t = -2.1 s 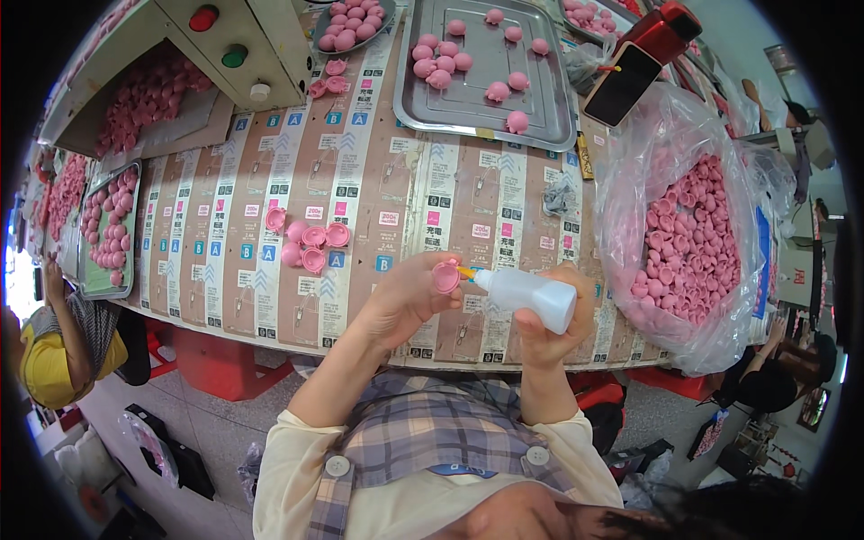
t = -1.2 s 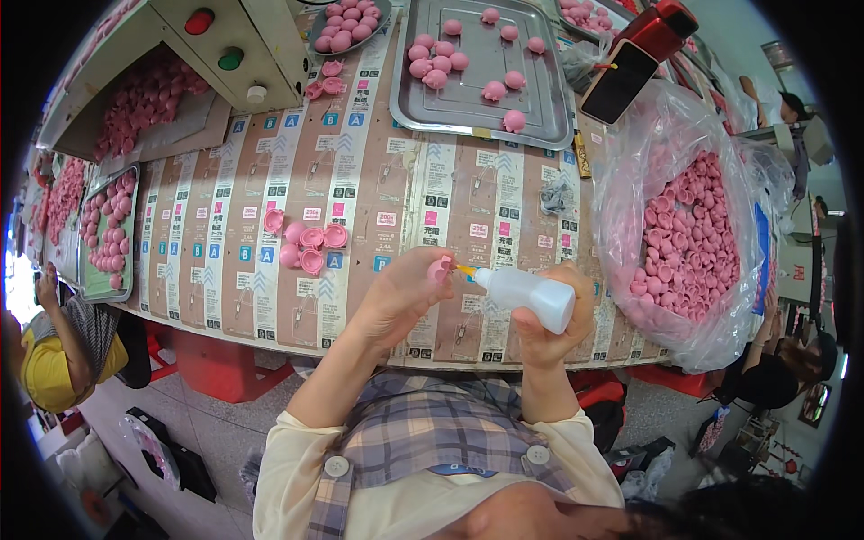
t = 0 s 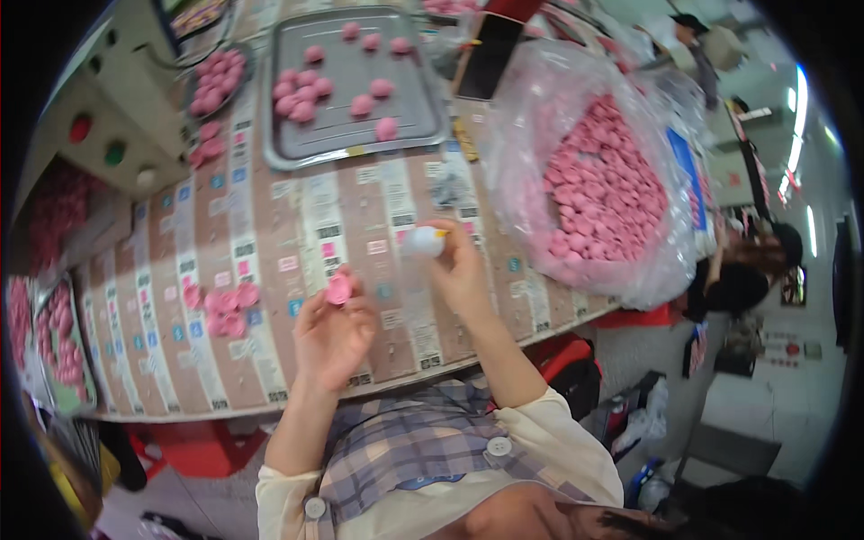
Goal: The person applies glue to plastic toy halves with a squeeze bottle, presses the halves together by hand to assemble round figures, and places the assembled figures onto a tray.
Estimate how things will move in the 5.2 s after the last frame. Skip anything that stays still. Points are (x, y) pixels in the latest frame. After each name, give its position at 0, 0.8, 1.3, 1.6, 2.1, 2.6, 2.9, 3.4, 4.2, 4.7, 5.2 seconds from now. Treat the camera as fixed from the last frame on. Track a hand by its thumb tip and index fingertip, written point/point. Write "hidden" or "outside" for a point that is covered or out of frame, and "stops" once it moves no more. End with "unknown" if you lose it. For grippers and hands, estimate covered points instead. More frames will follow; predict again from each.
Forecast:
pink plastic toy half: (339, 288) (348, 281) (357, 297) (360, 302) (354, 301) (355, 304) (371, 309) (384, 313) (390, 319) (385, 335) (382, 322)
pink plastic toy half: hidden (514, 257) (414, 297) (415, 298) (413, 296) (407, 298) (409, 298) (396, 307) (401, 315) (396, 331) (394, 320)
left hand: (325, 292)/(349, 266) (325, 285)/(349, 267) (337, 288)/(366, 285) (339, 289)/(372, 293) (335, 301)/(353, 284) (326, 296)/(358, 290) (347, 302)/(379, 297) (386, 327)/(381, 292) (393, 331)/(382, 299) (409, 361)/(394, 314) (396, 343)/(390, 301)
right hand: (424, 256)/(434, 225) (509, 258)/(516, 238) (417, 308)/(423, 284) (420, 310)/(419, 286) (419, 306)/(423, 283) (407, 312)/(411, 285) (408, 314)/(411, 284) (400, 323)/(397, 291) (406, 327)/(398, 298) (405, 324)/(386, 304) (395, 333)/(381, 309)

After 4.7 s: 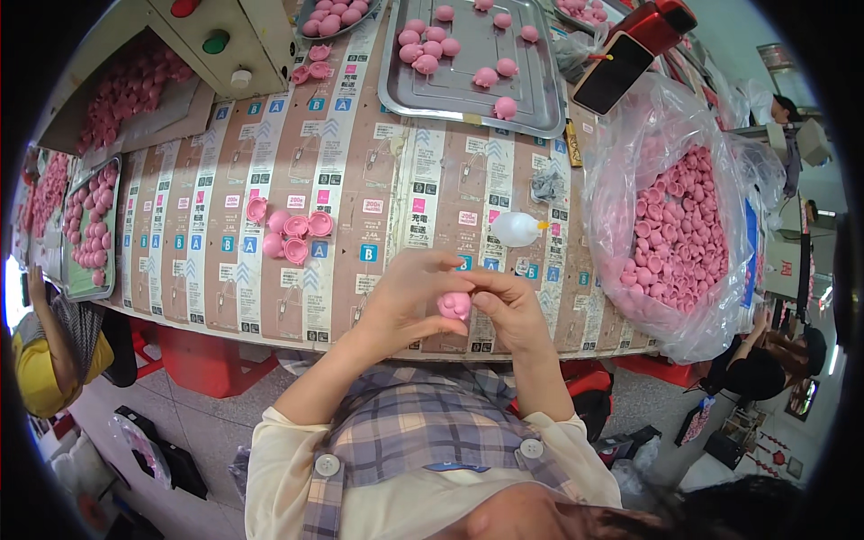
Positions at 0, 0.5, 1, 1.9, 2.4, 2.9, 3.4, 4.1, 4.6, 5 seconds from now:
white squeeze glue bottle: (516, 228) (516, 228) (516, 228) (516, 228) (516, 228) (516, 228) (516, 228) (516, 228) (516, 228) (534, 237)
pink plastic toy half: (448, 305) (450, 292) (448, 297) (446, 302) (460, 286) (457, 279) (456, 273) (428, 92) stops
pink plastic toy half: (460, 305) (462, 293) (460, 298) (458, 303) (469, 285) (464, 279) (461, 273) (431, 94) stops
left hand: (464, 338)/(464, 287) (458, 316)/(464, 273) (452, 312)/(463, 282) (448, 304)/(461, 293) (465, 308)/(455, 254) (457, 295)/(459, 260) (457, 287)/(463, 255) (423, 97)/(432, 80) (310, 214)/(315, 190) (347, 220)/(353, 201)
right hand: (473, 300)/(456, 276) (459, 306)/(450, 279) (451, 315)/(450, 278) (448, 316)/(450, 281) (480, 291)/(456, 253) (483, 275)/(444, 262) (484, 262)/(449, 250) (482, 277)/(452, 269) (537, 245)/(554, 221) (512, 244)/(524, 219)

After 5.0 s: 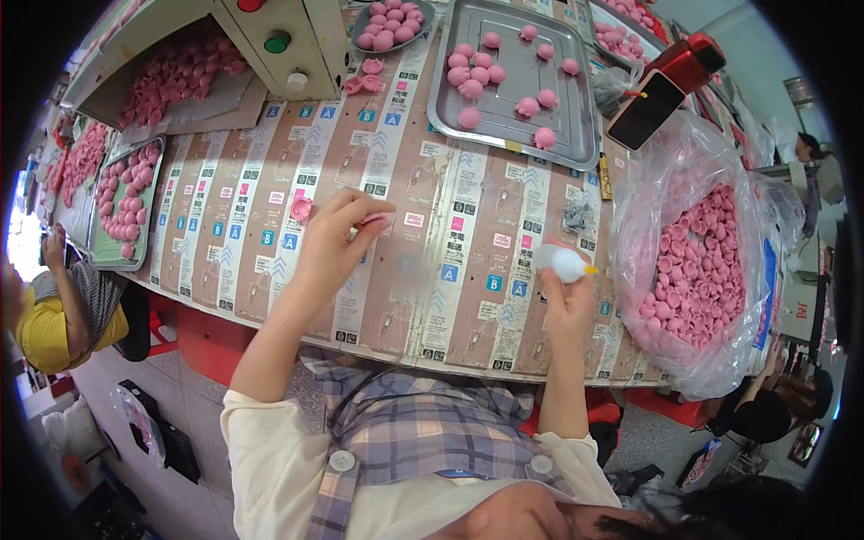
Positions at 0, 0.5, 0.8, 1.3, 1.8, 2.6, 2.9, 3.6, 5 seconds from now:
white squeeze glue bottle: (562, 263) (549, 293) (578, 305) (518, 293) (587, 302) (547, 308) (560, 309) (557, 308) (569, 251)
pink plastic toy half: (374, 220) (472, 280) (473, 283) (487, 295) (477, 286) (480, 288) (478, 287) (473, 282) (467, 271)
left hand: (388, 230)/(395, 213) (459, 276)/(485, 254) (461, 278)/(481, 259) (475, 288)/(494, 276) (463, 280)/(482, 261) (459, 271)/(488, 270) (455, 272)/(483, 269) (460, 275)/(479, 264) (452, 262)/(476, 250)
right hand: (540, 269)/(553, 246) (539, 307)/(539, 270) (574, 329)/(585, 281) (506, 310)/(514, 278) (581, 326)/(598, 285) (515, 330)/(560, 294) (531, 328)/(571, 293) (534, 331)/(569, 294) (560, 260)/(577, 237)

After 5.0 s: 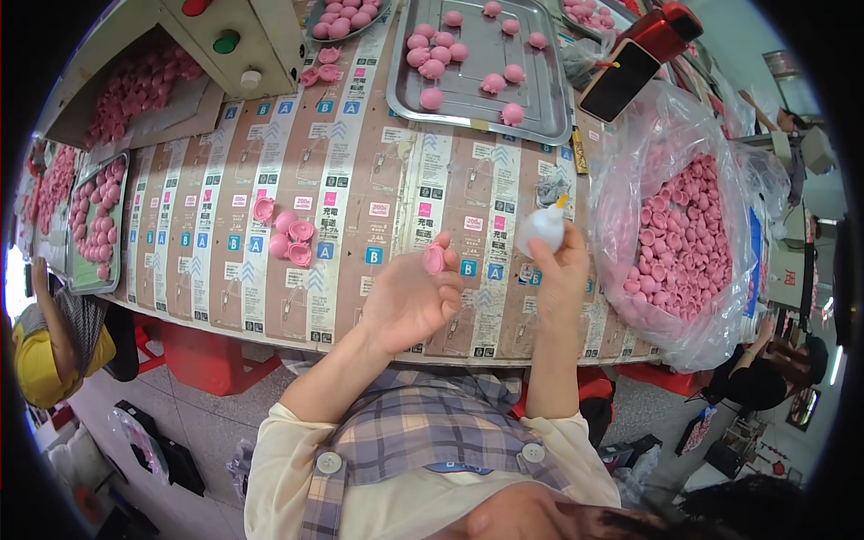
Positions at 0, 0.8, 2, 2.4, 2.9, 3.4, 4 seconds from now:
white squeeze glue bottle: (543, 229) (511, 223) stops
pink plastic toy half: (435, 259) (414, 246) (450, 270) (451, 275) (452, 281) (443, 298) (428, 307)
pink plastic toy half: hidden hidden (464, 275) (464, 277) (463, 280) (456, 299) (441, 306)
left hand: (420, 251)/(445, 236) (393, 241)/(417, 219) (441, 283)/(449, 252) (446, 288)/(453, 254) (453, 298)/(460, 259) (451, 311)/(444, 235) (428, 277)/(461, 248)
right hand: (535, 239)/(552, 214) (633, 215)/(636, 203) (462, 292)/(470, 258) (462, 294)/(472, 260) (460, 294)/(475, 266) (447, 318)/(447, 275) (444, 331)/(438, 283)

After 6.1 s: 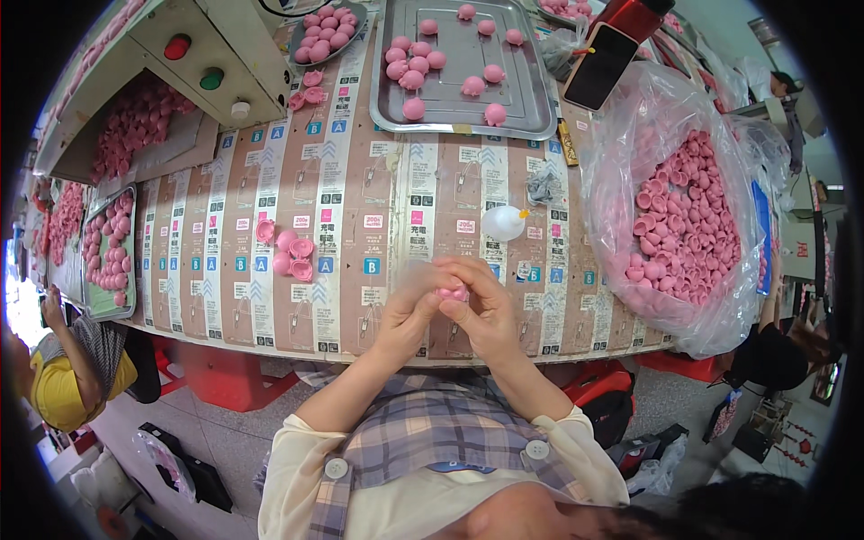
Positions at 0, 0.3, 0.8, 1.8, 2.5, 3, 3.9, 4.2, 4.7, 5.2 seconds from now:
white squeeze glue bottle: (504, 223) (504, 223) (504, 223) (504, 223) (504, 223) (504, 223) (508, 223) (443, 301) (487, 278) (535, 275)
pink plastic toy half: (447, 293) (443, 286) (444, 292) (450, 285) (450, 288) (429, 210) (397, 99) stops
pink plastic toy half: (459, 293) (453, 286) (455, 292) (458, 285) (458, 288) (434, 210) (398, 101) stops
pink plastic toy half: (266, 231) (266, 231) (266, 231) (266, 231) (266, 231) (266, 231) (258, 227) (395, 236) (455, 283) (441, 281)
left hand: (439, 294)/(455, 284) (429, 287)/(448, 277) (431, 291)/(448, 279) (448, 306)/(446, 268) (442, 300)/(432, 265) (412, 118)/(412, 90) (274, 228)/(269, 221) (391, 238)/(400, 224) (454, 288)/(459, 275) (438, 280)/(449, 252)
right hand: (440, 302)/(441, 269) (436, 299)/(442, 266) (441, 304)/(444, 269) (457, 300)/(457, 263) (463, 303)/(457, 265) (486, 280)/(485, 254) (503, 235)/(512, 206) (449, 307)/(446, 271) (486, 295)/(481, 256) (535, 295)/(539, 256)

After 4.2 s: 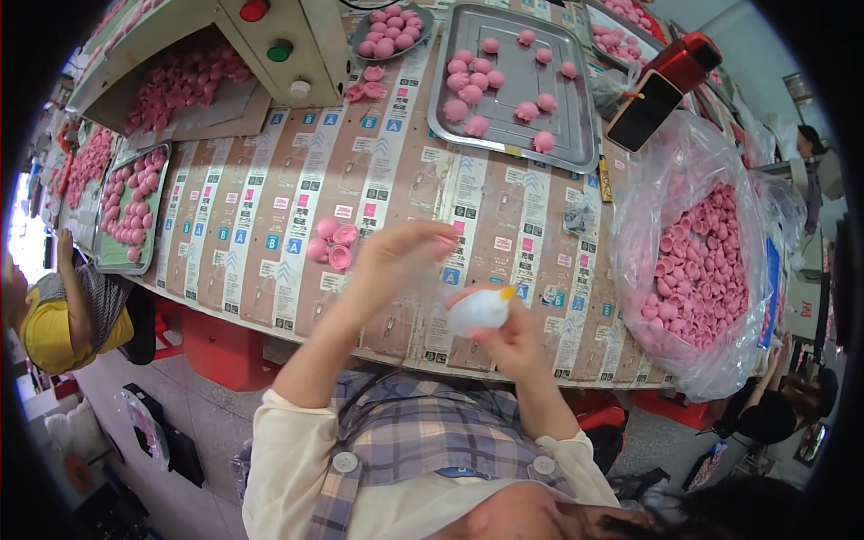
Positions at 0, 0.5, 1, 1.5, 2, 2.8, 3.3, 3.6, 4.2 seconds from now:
white squeeze glue bottle: (479, 310) (525, 294) (568, 298) (555, 319) (547, 317) (554, 314) (550, 312) (595, 304) (558, 252)
pink plastic toy half: (447, 240) (496, 294) (483, 291) (483, 288) (482, 288) (477, 281) (475, 280) (462, 265) (487, 263)
left hand: (435, 243)/(445, 230) (488, 300)/(494, 288) (476, 290)/(487, 265) (469, 286)/(487, 265) (468, 286)/(487, 266) (474, 282)/(482, 265) (467, 290)/(478, 263) (448, 268)/(466, 246) (458, 266)/(484, 252)
right hand: (482, 317)/(483, 282) (520, 310)/(518, 273) (566, 316)/(571, 282) (528, 340)/(571, 303) (522, 344)/(562, 301) (530, 338)/(569, 299) (524, 337)/(566, 297) (592, 321)/(612, 292) (546, 261)/(562, 236)

